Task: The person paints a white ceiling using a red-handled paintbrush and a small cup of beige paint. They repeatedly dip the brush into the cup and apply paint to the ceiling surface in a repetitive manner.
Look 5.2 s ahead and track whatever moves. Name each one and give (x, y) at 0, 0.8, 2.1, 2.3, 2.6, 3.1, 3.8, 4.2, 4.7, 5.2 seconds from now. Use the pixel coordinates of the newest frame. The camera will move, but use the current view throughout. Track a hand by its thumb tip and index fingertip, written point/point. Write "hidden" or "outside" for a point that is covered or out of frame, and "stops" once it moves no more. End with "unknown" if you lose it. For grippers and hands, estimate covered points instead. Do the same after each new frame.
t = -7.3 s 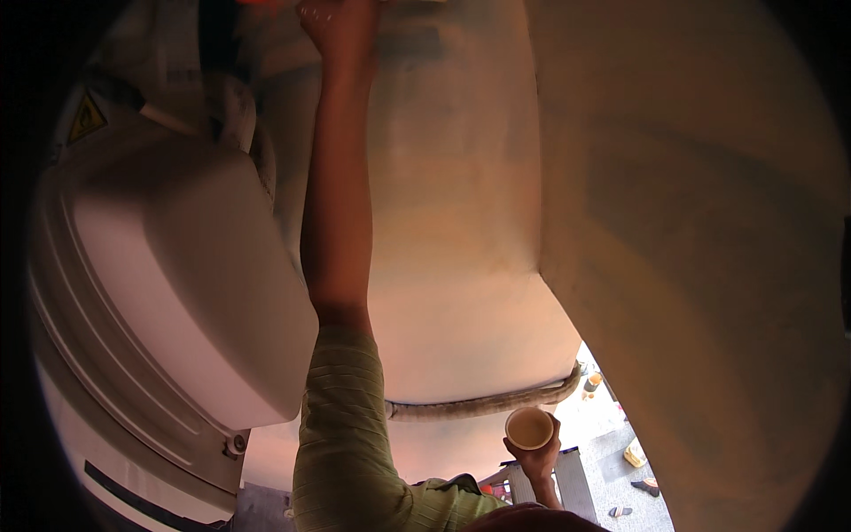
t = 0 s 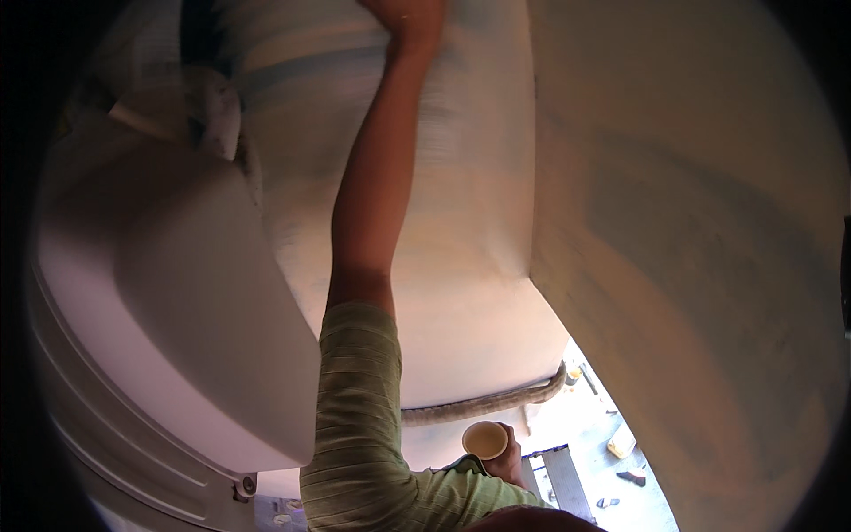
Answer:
small cup of beige paint: (485, 440) (484, 455) (485, 434) (490, 437) (495, 438) (506, 436) (506, 433) (507, 431) (504, 429) (517, 432)
left hand: outside (417, 2)/(393, 8) outside outside outside outside outside outside outside outside
right hand: (465, 453)/(493, 424) (466, 463)/(491, 434) (466, 448)/(495, 417) (471, 450)/(501, 420) (475, 450)/(506, 423) (483, 446)/(518, 420) (484, 445)/(517, 419) (484, 442)/(517, 416) (484, 441)/(516, 414) (494, 443)/(529, 419)

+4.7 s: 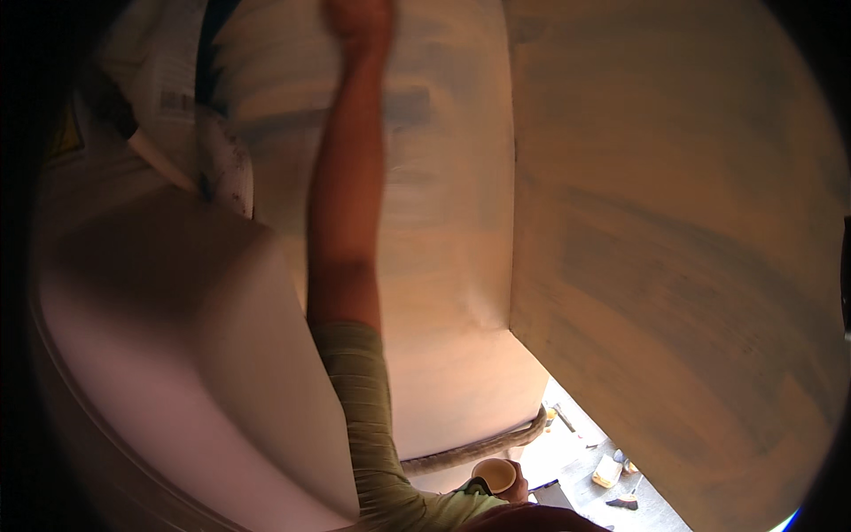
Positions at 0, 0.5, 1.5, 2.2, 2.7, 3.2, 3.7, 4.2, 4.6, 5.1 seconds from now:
red-handled paintbrush: hidden hidden hidden hidden (233, 56) (272, 48) (361, 38) (315, 21) (381, 23) (335, 58)
small cup of beige paint: (493, 475) (506, 476) (514, 478) (500, 480) stops
left hand: outside outside (413, 17)/(411, 11) (479, 52)/(479, 55) (243, 64)/(237, 56) (261, 53)/(252, 24) (352, 52)/(349, 32) (298, 29)/(291, 1) (358, 33)/(355, 9) (331, 41)/(314, 18)
right hand: (474, 488)/(503, 460) (485, 489)/(516, 462) (491, 491)/(522, 466) (480, 494)/(509, 466) stops

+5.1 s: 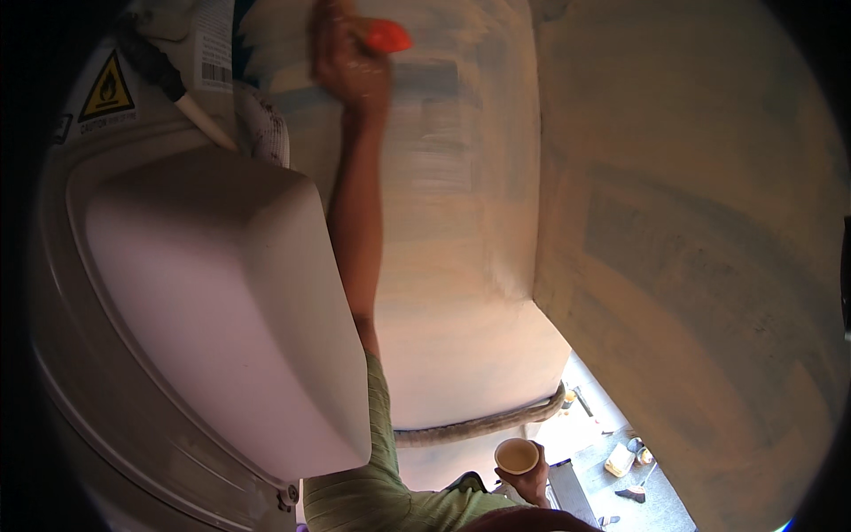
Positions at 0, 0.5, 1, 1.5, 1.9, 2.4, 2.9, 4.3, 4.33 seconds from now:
red-handled paintbrush: (359, 28) (423, 40) (354, 41) (263, 57) (295, 18) (295, 47) (514, 57) (364, 92) (352, 95)
left hand: (354, 12)/outside (411, 49)/(400, 18) (371, 59)/(363, 47) (275, 48)/(276, 62) (347, 23)/outside (295, 60)/(289, 36) (500, 69)/(503, 38) (364, 71)/(363, 44) (351, 74)/(351, 46)

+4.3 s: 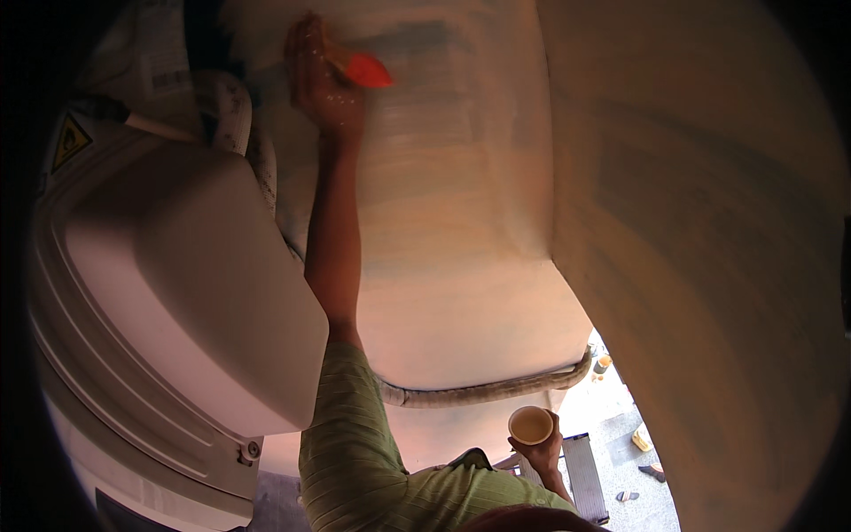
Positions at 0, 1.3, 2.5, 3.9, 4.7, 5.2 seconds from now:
red-handled paintbrush: (338, 60) (347, 62) (511, 70) (303, 70) (414, 136) (496, 373)
small cup of beige paint: (531, 426) (527, 431) (521, 423) (528, 423) (525, 423) (513, 413)
left hand: (335, 40)/(327, 15) (361, 52)/(358, 31) (520, 63)/(507, 35) (322, 62)/(315, 40) (447, 141)/(446, 152) (504, 396)/(510, 385)
right hand: (509, 439)/(540, 411) (505, 444)/(536, 417) (501, 438)/(531, 408) (507, 436)/(539, 409) (503, 435)/(536, 406) (491, 425)/(524, 390)

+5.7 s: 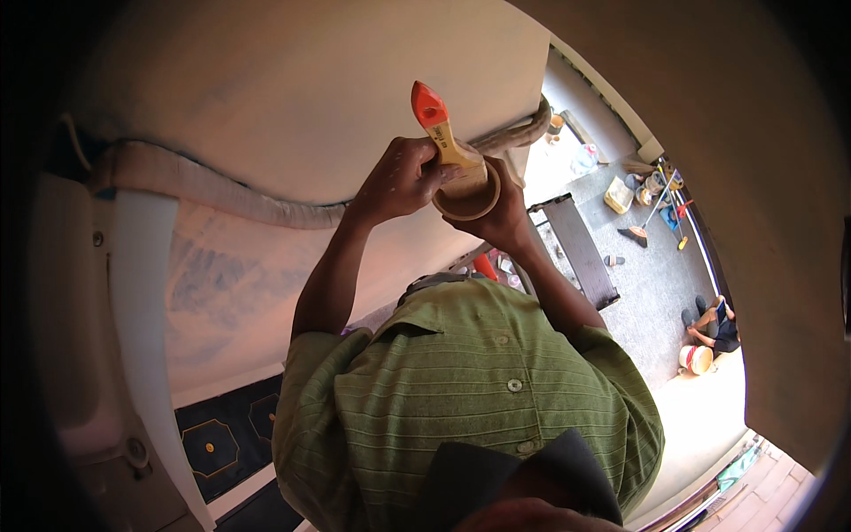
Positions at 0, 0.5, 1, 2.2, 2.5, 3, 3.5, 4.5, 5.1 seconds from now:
red-handled paintbrush: (445, 144) (451, 143) (430, 124) (446, 138) (439, 127) (441, 118) (404, 79) hidden hidden
small cup of beige paint: (467, 190) (466, 189) (463, 178) (474, 123) (468, 118) (473, 111) (472, 108) (447, 108) (450, 123)
left hand: (458, 170)/(452, 160) (456, 170)/(453, 165) (437, 149)/(438, 137) (446, 155)/(479, 121) (437, 145)/(473, 115) (441, 135)/(472, 102) (433, 96)/(454, 74) unknown
right hand: (443, 214)/(472, 158) (441, 213)/(470, 157) (437, 204)/(469, 146) (447, 153)/(483, 99) (440, 147)/(478, 94) (440, 140)/(481, 86) (443, 130)/(483, 80) (423, 136)/(458, 83) (424, 153)/(455, 98)

